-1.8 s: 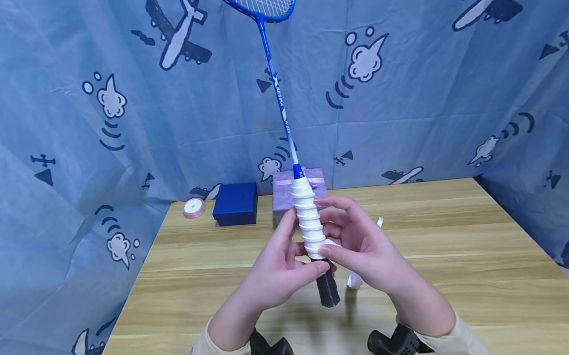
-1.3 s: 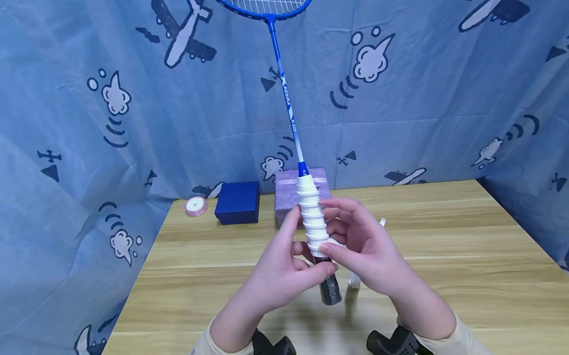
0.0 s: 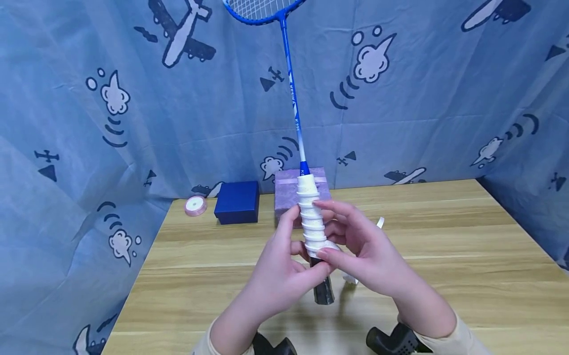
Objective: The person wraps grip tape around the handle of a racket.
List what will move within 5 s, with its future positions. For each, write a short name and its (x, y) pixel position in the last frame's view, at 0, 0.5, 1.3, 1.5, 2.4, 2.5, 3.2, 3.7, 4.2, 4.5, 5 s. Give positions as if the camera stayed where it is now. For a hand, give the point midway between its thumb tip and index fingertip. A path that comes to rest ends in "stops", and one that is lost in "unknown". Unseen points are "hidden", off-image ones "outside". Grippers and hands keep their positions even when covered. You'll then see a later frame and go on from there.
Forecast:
blue badminton racket: (300, 139) (298, 138) (306, 137) (310, 134) (299, 130) (301, 130) (315, 125) (311, 125) (310, 126) stops
white grip tape: (312, 221) (312, 222) (314, 223) (316, 220) (312, 218) (313, 217) (319, 211) (319, 212) (317, 216) stops
left hand: (333, 233) (334, 237) (333, 235) (334, 234) (335, 239) (336, 238) (334, 234) (335, 235) (334, 240) (334, 245) (328, 239)
right hand: (328, 228) (332, 225) (334, 225) (333, 222) (334, 221) (335, 220) (335, 218) (338, 218) (337, 221) (336, 225) (331, 224)

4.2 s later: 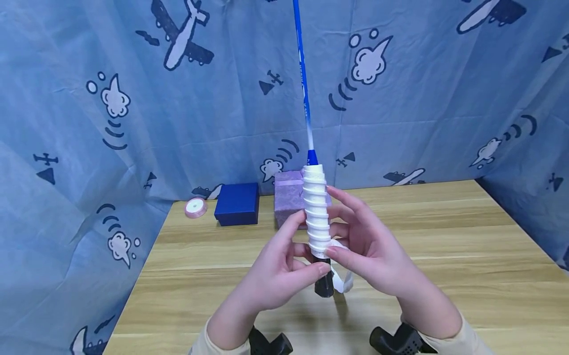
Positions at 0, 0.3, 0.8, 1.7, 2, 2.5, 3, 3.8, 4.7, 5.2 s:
blue badminton racket: (309, 126) (309, 129) (308, 130) (308, 129) (305, 129) (304, 128) (304, 128) (296, 132) stops
right hand: (337, 220) (336, 224) (331, 223) (335, 222) (330, 220) (332, 222) (332, 221) (329, 225) (326, 229) (327, 230)

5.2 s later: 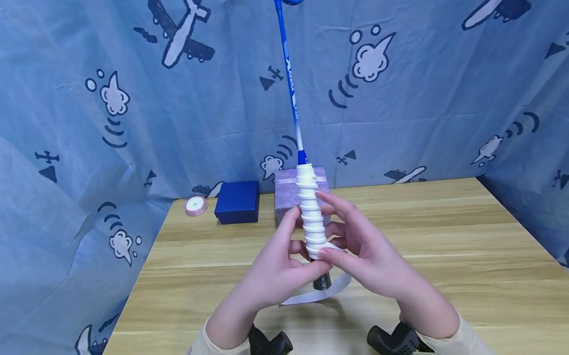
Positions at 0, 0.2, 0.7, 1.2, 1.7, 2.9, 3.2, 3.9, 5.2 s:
blue badminton racket: (298, 127) (298, 128) (298, 127) (295, 125) (297, 123) (292, 122) (297, 121) (289, 119) (297, 116)

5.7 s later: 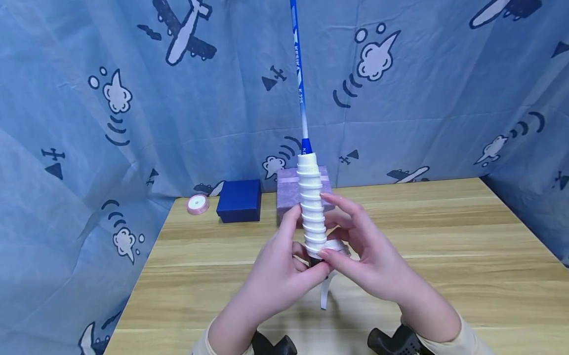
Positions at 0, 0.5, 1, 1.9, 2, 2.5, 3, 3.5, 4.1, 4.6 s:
blue badminton racket: (303, 114) (301, 117) (297, 115) (298, 115) (298, 114) (288, 112) (289, 114) (290, 113) (297, 111) (292, 110)

